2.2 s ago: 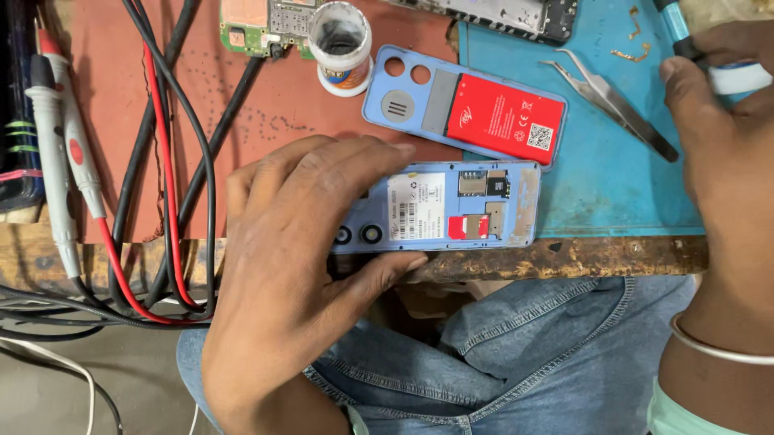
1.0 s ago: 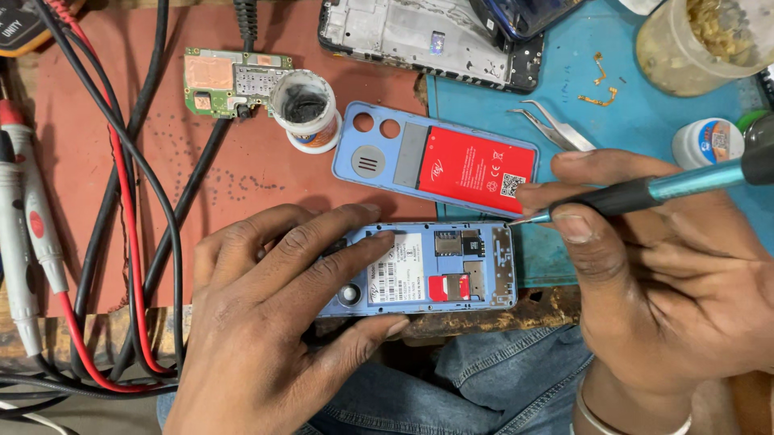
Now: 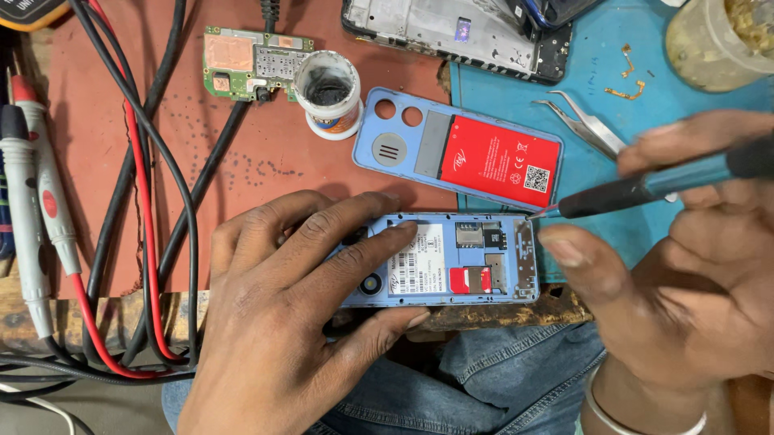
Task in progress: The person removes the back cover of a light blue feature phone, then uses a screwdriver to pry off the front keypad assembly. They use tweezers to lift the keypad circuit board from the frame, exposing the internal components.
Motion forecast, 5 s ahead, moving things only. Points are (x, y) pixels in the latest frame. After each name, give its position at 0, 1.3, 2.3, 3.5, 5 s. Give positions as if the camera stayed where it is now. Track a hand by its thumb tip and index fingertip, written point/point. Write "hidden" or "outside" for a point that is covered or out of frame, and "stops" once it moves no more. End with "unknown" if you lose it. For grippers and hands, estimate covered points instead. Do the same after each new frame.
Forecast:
light blue feature phone body: (433, 260) (441, 265) (448, 264) (444, 264) (444, 259)
black and teal precision screwdriver: (665, 184) (675, 197) (655, 186) (675, 178) (663, 176)
left hand: (420, 320)/(405, 230) (422, 331)/(414, 230) (434, 331)/(419, 235) (502, 336)/(445, 143) (484, 322)/(444, 206)
right hand: (571, 195)/(618, 194) (607, 223)/(638, 208) (637, 223)/(654, 197) (658, 209)/(667, 174) (656, 206)/(657, 170)

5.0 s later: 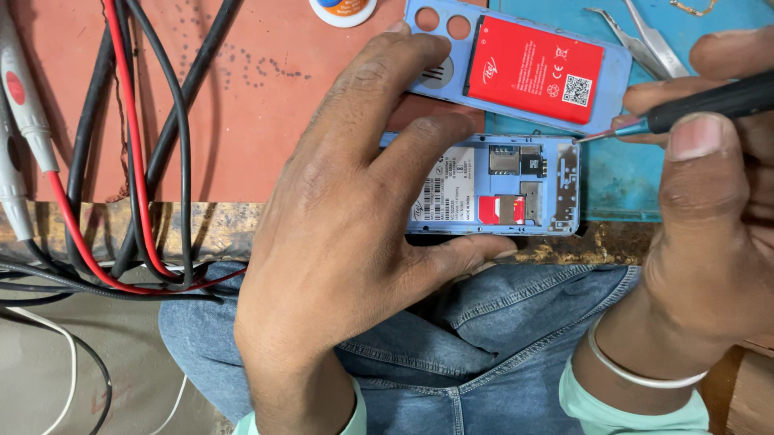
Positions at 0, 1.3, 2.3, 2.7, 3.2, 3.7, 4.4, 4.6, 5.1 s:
light blue feature phone body: (462, 185) (458, 179) (460, 164) stops
black and teal precision screwdriver: (720, 103) (745, 52) (728, 201) (720, 207) (729, 180) (722, 173) (731, 182) (730, 180) (726, 195)
left hand: (499, 255)/(468, 122) (492, 250)/(466, 114) (500, 233)/(459, 101) (502, 233)/(457, 96) (501, 232)/(452, 96) (496, 235)/(454, 97) (502, 236)/(456, 98) stops
right hand: (704, 137)/(712, 97) (726, 107)/(684, 84) (681, 213)/(707, 190) (660, 208)/(671, 188) (647, 190)/(691, 155) (655, 195)/(670, 189) (628, 198)/(667, 181) (625, 208)/(672, 188) (611, 193)/(655, 169)

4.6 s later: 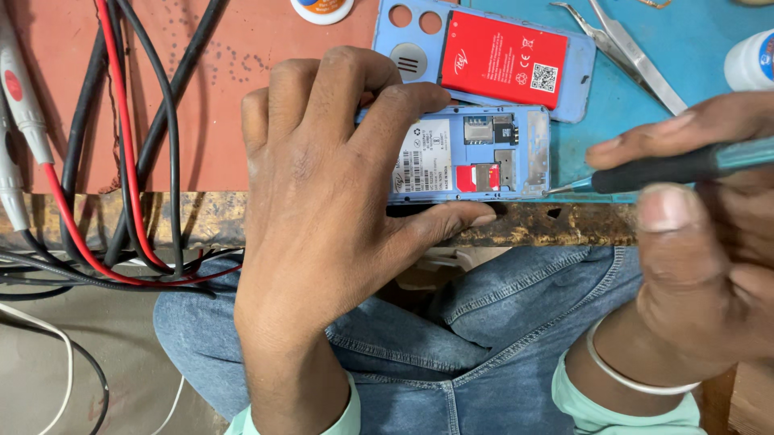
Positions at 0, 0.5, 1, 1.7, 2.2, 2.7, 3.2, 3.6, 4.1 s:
light blue feature phone body: (439, 155) (439, 155) (439, 155) (439, 155) (437, 155) (451, 172) (519, 185) stops
black and teal precision screwdriver: (701, 163) (692, 174) (717, 149) (710, 155) (756, 36) outside (713, 94) (705, 68) (697, 61)
left hand: (483, 224)/(436, 93) (487, 223)/(435, 91) (485, 223)/(434, 90) (478, 221)/(436, 93) (483, 219)/(436, 90) (482, 232)/(460, 70) (524, 250)/(522, 94) (527, 245)/(536, 91) (537, 247)/(525, 152)
right hand: (604, 195)/(649, 175) (586, 178)/(626, 154) (658, 163)/(662, 121) (645, 180)/(650, 151) (723, 86)/(714, 34) (738, 85)/(676, 83) (619, 119)/(723, 81) (587, 111)/(642, 81) (625, 89)/(639, 81)

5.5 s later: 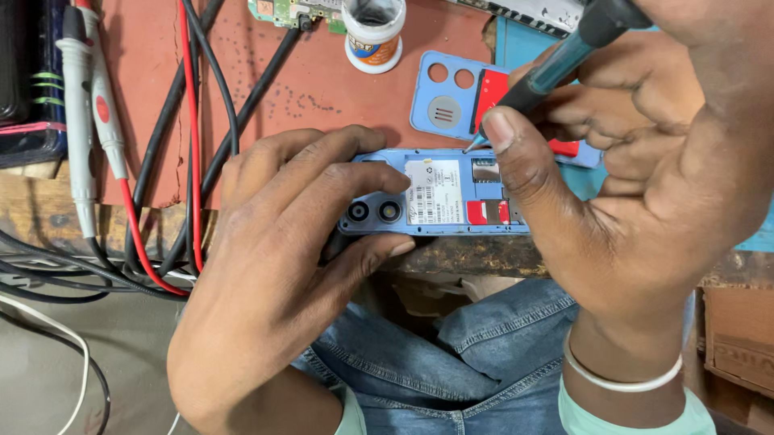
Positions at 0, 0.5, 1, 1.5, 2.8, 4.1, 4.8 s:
light blue feature phone body: (445, 192) (420, 196) (420, 196) (423, 198) stops
black and teal precision screwdriver: (556, 66) (478, 133) (496, 114) (507, 93) (540, 67) (558, 64) (570, 62)
left hand: (405, 251)/(393, 184) (405, 256)/(376, 143) (411, 242)/(385, 154) (425, 236)/(400, 156) (396, 245)/(374, 118) (415, 246)/(379, 128) (417, 247)/(385, 130)
right hand: (515, 127)/(658, 28) (495, 144)/(546, 82) (517, 141)/(518, 113) (470, 112)/(472, 107) (505, 118)/(517, 90) (548, 94)/(544, 70) (506, 124)/(564, 70)

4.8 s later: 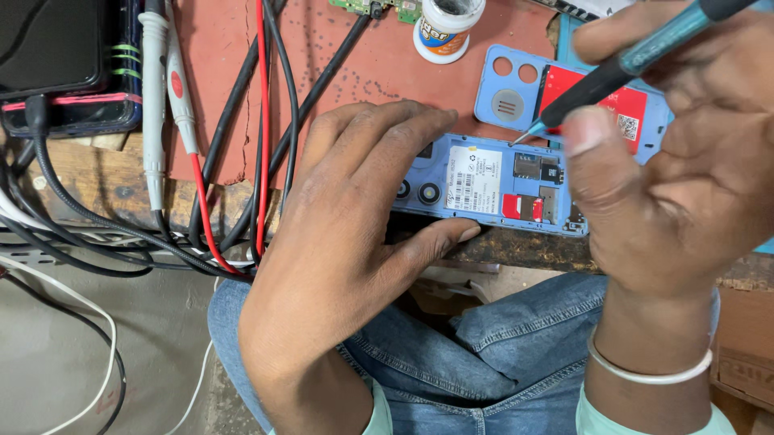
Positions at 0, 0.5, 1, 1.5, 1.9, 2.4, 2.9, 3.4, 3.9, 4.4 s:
black and teal precision screwdriver: (641, 57) (662, 61) (738, 48) outside (719, 345) outside outside (755, 374) (682, 192) (661, 216)
left hand: (469, 233)/(451, 113) (467, 232)/(453, 114) (466, 232)/(450, 122) (464, 232)/(456, 119) (465, 232)/(454, 122) (464, 232)/(448, 128) (458, 233)/(443, 131) (467, 225)/(456, 122) (469, 218)/(455, 107) (469, 217)/(448, 111)
right hand: (569, 114)/(630, 65) (606, 114)/(631, 67) (758, 116)/(696, 98) outside/(721, 122) outside (638, 431)/outside outside (764, 355)/outside (613, 225)/(650, 188) (570, 223)/(613, 181)

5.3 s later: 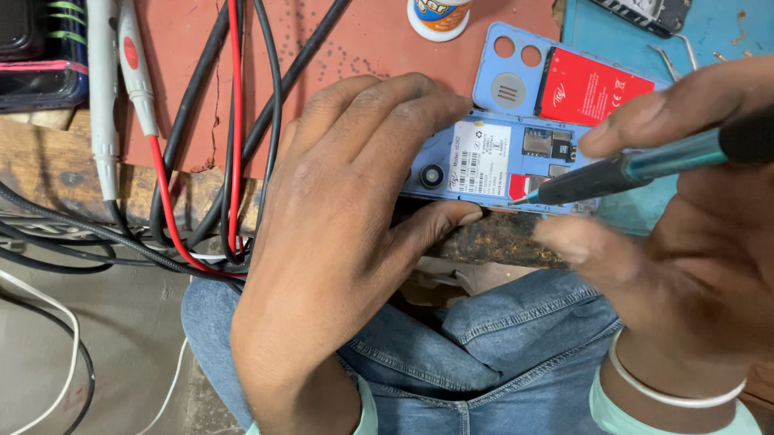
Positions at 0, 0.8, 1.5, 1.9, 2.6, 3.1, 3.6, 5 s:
light blue feature phone body: (491, 161) (491, 160) (491, 160) (493, 161) (491, 162) (492, 162) (591, 154) outside
black and teal precision screwdriver: (659, 162) (664, 161) (665, 149) (743, 157) (622, 176) outside (772, 221) hidden
left hand: (470, 212)/(458, 99) (470, 212)/(456, 101) (469, 214)/(455, 104) (470, 210)/(456, 99) (462, 216)/(446, 114) (470, 211)/(461, 101) (530, 216)/(544, 103) (529, 190)/(501, 38)
right hand: (575, 190)/(634, 155) (565, 185)/(631, 130) (588, 188)/(614, 153) (692, 165)/outside (563, 182)/(704, 107) (729, 205)/(758, 193) (692, 178)/(668, 182) outside

